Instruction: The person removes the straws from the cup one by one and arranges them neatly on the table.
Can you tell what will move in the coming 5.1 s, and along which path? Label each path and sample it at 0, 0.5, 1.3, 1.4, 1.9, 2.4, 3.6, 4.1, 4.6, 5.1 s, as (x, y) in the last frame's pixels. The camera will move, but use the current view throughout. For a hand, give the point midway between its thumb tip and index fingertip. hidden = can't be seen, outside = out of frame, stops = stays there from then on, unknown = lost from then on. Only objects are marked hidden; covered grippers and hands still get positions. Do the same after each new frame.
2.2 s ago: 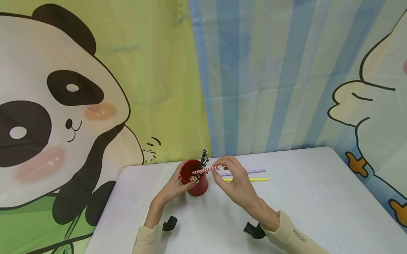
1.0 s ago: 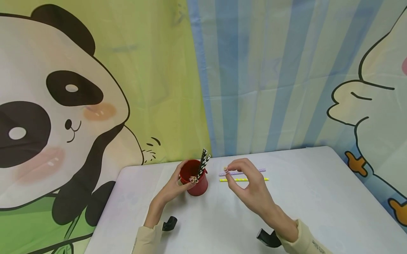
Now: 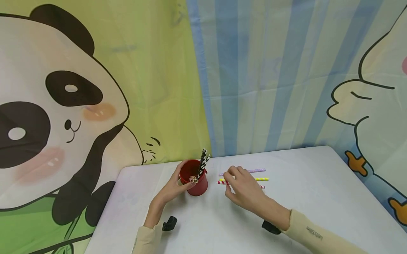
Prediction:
right hand: (226, 185) (229, 183) (229, 186) (229, 186) (229, 186) (228, 186) (222, 185) (216, 184) (205, 186) (198, 183)

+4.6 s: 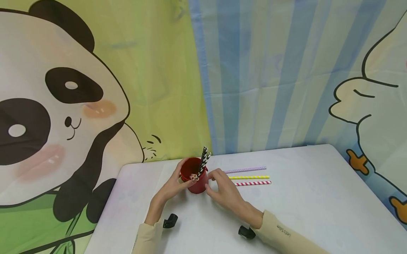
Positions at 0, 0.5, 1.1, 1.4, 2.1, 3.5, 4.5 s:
black and white striped straw: hidden hidden (195, 177) (195, 177) (198, 174) (204, 167) (212, 159)
right hand: (206, 184) (199, 181) (196, 180) (195, 180) (198, 178) (203, 170) (211, 165)

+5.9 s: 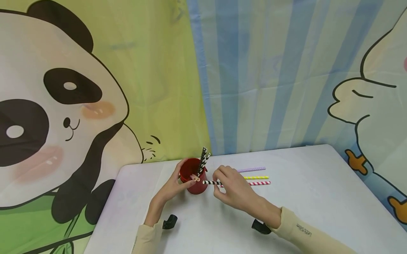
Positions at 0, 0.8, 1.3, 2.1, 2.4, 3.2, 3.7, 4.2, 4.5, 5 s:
black and white striped straw: (222, 183) (238, 187) (244, 189) (247, 191) stops
right hand: (213, 185) (225, 189) (230, 190) (232, 191) (233, 191) (233, 192) (232, 193) (231, 193) (230, 192) (225, 190)

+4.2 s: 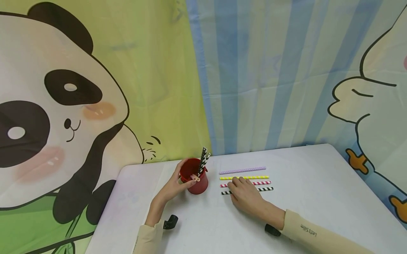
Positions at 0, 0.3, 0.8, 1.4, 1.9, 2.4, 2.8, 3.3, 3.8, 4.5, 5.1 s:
right hand: (231, 192) (230, 192) (226, 190) (223, 189) (219, 187) (208, 181) (199, 180) (195, 180) (196, 180) (198, 176) (200, 172)

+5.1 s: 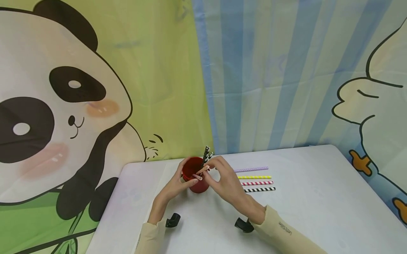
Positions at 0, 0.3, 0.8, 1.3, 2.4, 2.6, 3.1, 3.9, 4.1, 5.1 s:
orange and white striped straw: (202, 170) (204, 170) (207, 167) (212, 167) (228, 179) (228, 180) (236, 186) (240, 194) (242, 194) (249, 197)
right hand: (203, 171) (204, 170) (208, 168) (212, 168) (219, 177) (220, 181) (223, 188) (224, 197) (225, 198) (232, 198)

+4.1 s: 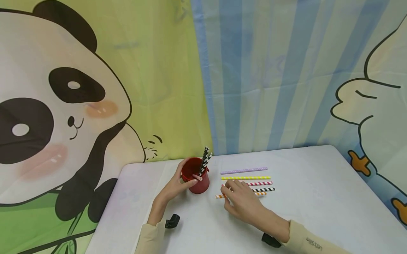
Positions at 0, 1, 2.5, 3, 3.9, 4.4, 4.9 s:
orange and white striped straw: (242, 195) (249, 197) stops
right hand: (225, 198) (232, 198) (231, 198) (229, 197) (219, 193) (212, 187) (202, 180)

